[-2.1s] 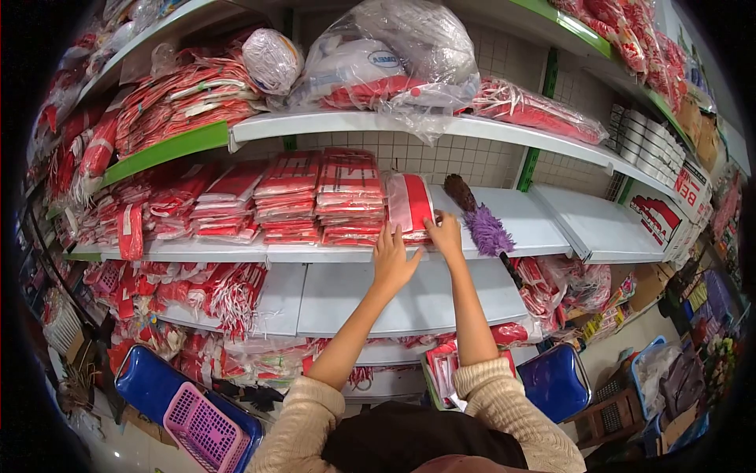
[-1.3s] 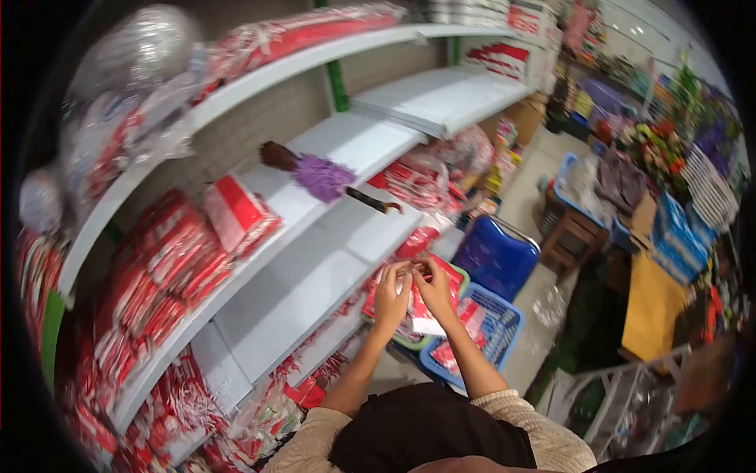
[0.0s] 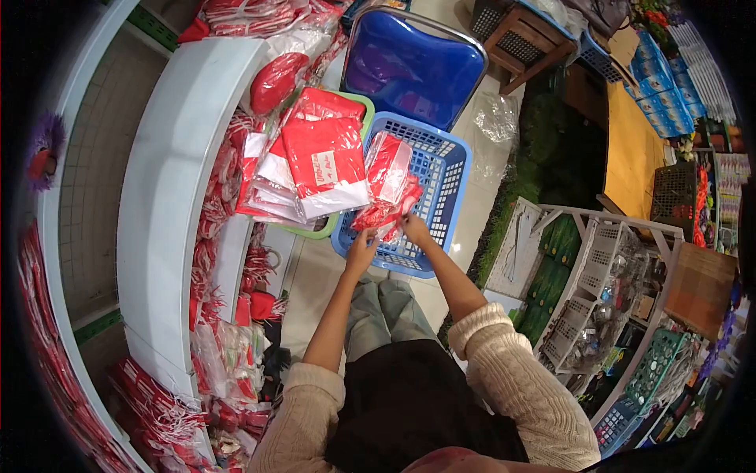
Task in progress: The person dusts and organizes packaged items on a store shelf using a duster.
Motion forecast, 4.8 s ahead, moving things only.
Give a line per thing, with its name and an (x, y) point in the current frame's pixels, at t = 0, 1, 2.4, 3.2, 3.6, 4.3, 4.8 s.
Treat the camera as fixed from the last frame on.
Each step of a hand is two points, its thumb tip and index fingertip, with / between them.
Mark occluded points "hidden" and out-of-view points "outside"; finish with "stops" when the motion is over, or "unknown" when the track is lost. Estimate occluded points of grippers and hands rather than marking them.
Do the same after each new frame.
purple and brown feather duster: (45, 154) (45, 154) (45, 154) hidden (94, 131) (205, 210) (211, 137)
red and white flag packet: (387, 168) (392, 179) (73, 208) (72, 366) (80, 366) (105, 299) (100, 327)
left hand: (378, 239)/(375, 229) (379, 231)/(374, 224) (62, 340)/(43, 264) (88, 401)/(67, 379) (85, 402)/(61, 361) (109, 345)/(96, 319) (90, 365)/(78, 329)
right hand: (396, 218)/(401, 219) (390, 207)/(393, 213) (161, 277)/(180, 290) unknown

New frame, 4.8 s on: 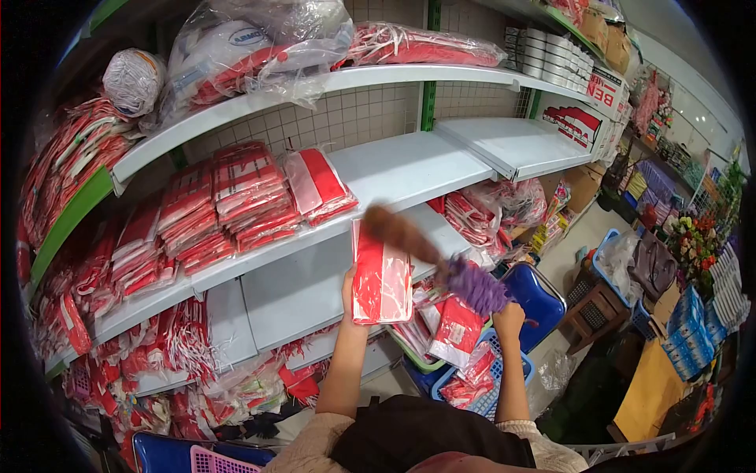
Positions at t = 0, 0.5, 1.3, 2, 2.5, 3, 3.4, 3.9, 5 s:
purple and brown feather duster: (458, 274) (469, 260) (461, 285) (396, 177) (395, 177) (395, 177) (396, 178) (434, 287) (565, 361)
red and white flag packet: (383, 272) (384, 264) (383, 261) (365, 267) (382, 261) (387, 269) (374, 275) (393, 279) (573, 308)
left hand: (349, 267)/(373, 256) (359, 259)/(379, 249) (356, 254)/(377, 244) (340, 260)/(359, 253) (361, 259)/(376, 256) (356, 267)/(378, 261) (342, 263)/(365, 257) (362, 268)/(383, 263) (547, 301)/(563, 312)
right hand: (496, 306)/(501, 307) (495, 306)/(502, 307) (498, 299)/(506, 290) (429, 207)/(429, 196) (406, 259)/(407, 245) (375, 287)/(371, 274) (426, 204)/(431, 192) (443, 322)/(448, 311) (586, 372)/(591, 375)

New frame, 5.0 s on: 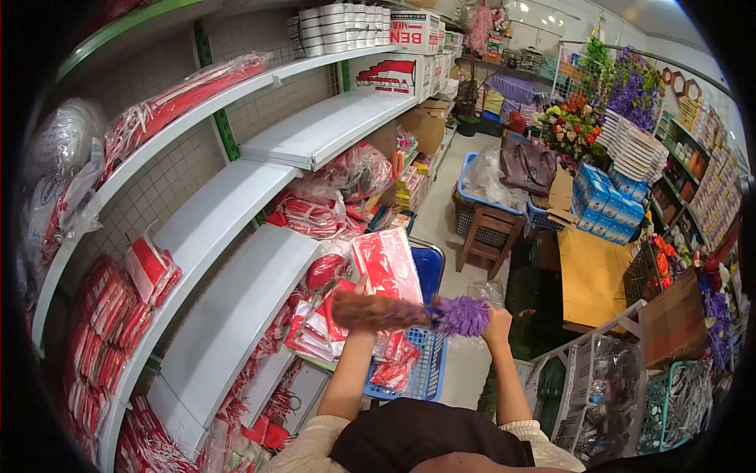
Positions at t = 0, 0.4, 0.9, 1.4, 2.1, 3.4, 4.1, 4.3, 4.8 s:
purple and brown feather duster: (439, 315) (451, 320) (365, 273) (215, 231) stops
red and white flag packet: (387, 274) (390, 282) (307, 311) (221, 333) (171, 277) (148, 262) stops
left hand: (363, 277)/(385, 280) (372, 291)/(380, 283) (280, 313)/(293, 299) (191, 342)/(199, 327) (147, 302)/(151, 287) (242, 300)/(230, 288) (389, 344)/(388, 335) (395, 360)/(393, 352) (390, 357)/(383, 352)
right hand: (473, 312)/(483, 311) (473, 328)/(481, 327) (398, 288)/(405, 282) (247, 246)/(240, 230) (173, 260)/(175, 249) (255, 301)/(253, 286) (396, 353)/(398, 348) (402, 363)/(406, 361) (391, 348)/(392, 350)

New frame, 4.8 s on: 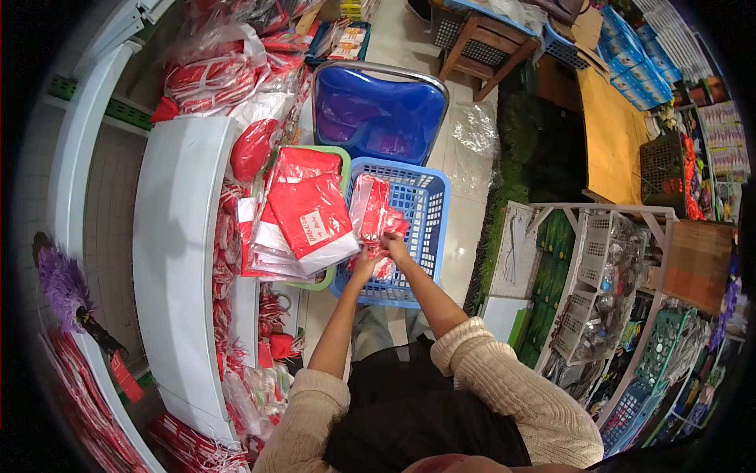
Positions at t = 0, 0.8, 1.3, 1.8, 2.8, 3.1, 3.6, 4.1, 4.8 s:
purple and brown feather duster: (63, 286) (63, 286) (63, 286) (63, 286) (56, 291) (129, 273) (260, 332) (272, 335) (227, 235)
red and white flag packet: (370, 208) (371, 215) (395, 245) (343, 242) (137, 372) (144, 382) (157, 367) (163, 343) (170, 352)
left hand: (383, 254)/(369, 241) (370, 256)/(369, 251) (380, 261)/(383, 251) (339, 304)/(318, 264) (142, 441)/(127, 410) (138, 441)/(121, 417) (144, 426)/(130, 403) (152, 412)/(147, 383) (147, 412)/(141, 388)
right hand: (380, 236)/(380, 234) (374, 233)/(385, 217) (417, 281)/(409, 249) (376, 288)/(376, 247) (103, 336)/(92, 308) (211, 323)/(200, 309) (316, 296)/(332, 283) (344, 300)/(353, 286) (313, 265)/(325, 260)

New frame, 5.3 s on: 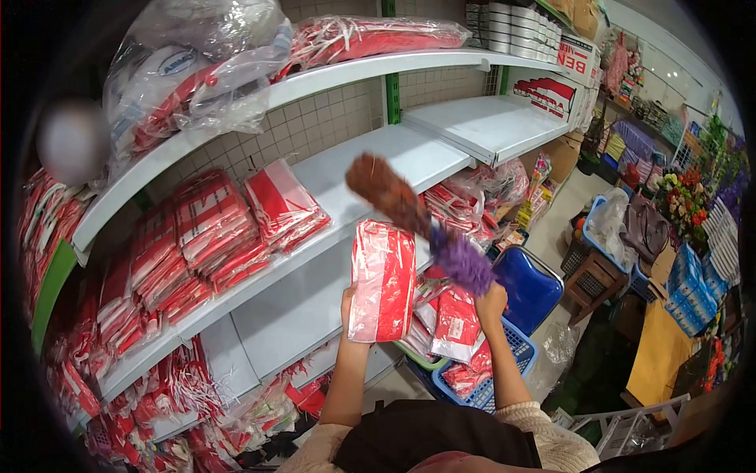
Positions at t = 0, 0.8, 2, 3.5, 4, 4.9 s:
purple and brown feather duster: (444, 246) (376, 184) (387, 185) (584, 327) (568, 314) (397, 205)
red and white flag packet: (383, 280) (356, 285) (387, 283) (541, 325) (528, 333) (369, 304)
left hand: (354, 285)/(375, 269) (330, 295)/(346, 279) (365, 276)/(390, 259) (538, 318)/(553, 312) (521, 325)/(538, 314) (339, 314)/(358, 289)
right hand: (477, 284)/(483, 284) (378, 264)/(382, 248) (417, 226)/(423, 209) (587, 358)/(588, 359) (575, 345)/(577, 348) (436, 228)/(434, 217)

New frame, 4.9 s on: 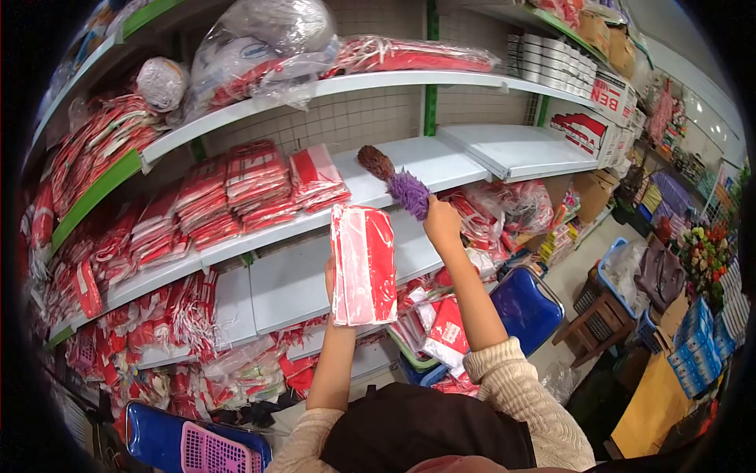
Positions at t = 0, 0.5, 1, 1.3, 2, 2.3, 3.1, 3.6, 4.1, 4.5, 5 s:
purple and brown feather duster: (404, 189) (388, 186) (388, 186) (388, 186) (390, 183) (382, 176) (390, 178) stops
red and white flag packet: (364, 265) (341, 244) (328, 173) (317, 166) (316, 170) (316, 170) (316, 170) (316, 170) (316, 170) (316, 170) hidden
left hand: (333, 254)/(354, 241) (308, 238)/(330, 226) (323, 209)/(299, 179) (329, 200)/(296, 179) (326, 216)/(295, 190) (325, 217)/(296, 191) (326, 219)/(301, 193) (424, 268)/(421, 248) (453, 352)/(457, 340) (464, 394)/(462, 381) (454, 373)/(456, 377)
right hand: (434, 215)/(435, 205) (361, 229)/(370, 213) (343, 163)/(344, 153) (323, 154)/(333, 147) (372, 192)/(386, 174) (382, 189)/(379, 172) (326, 179)/(333, 167) (422, 259)/(427, 251) (465, 364)/(468, 362) (469, 392)/(471, 391) (470, 378)/(471, 384)

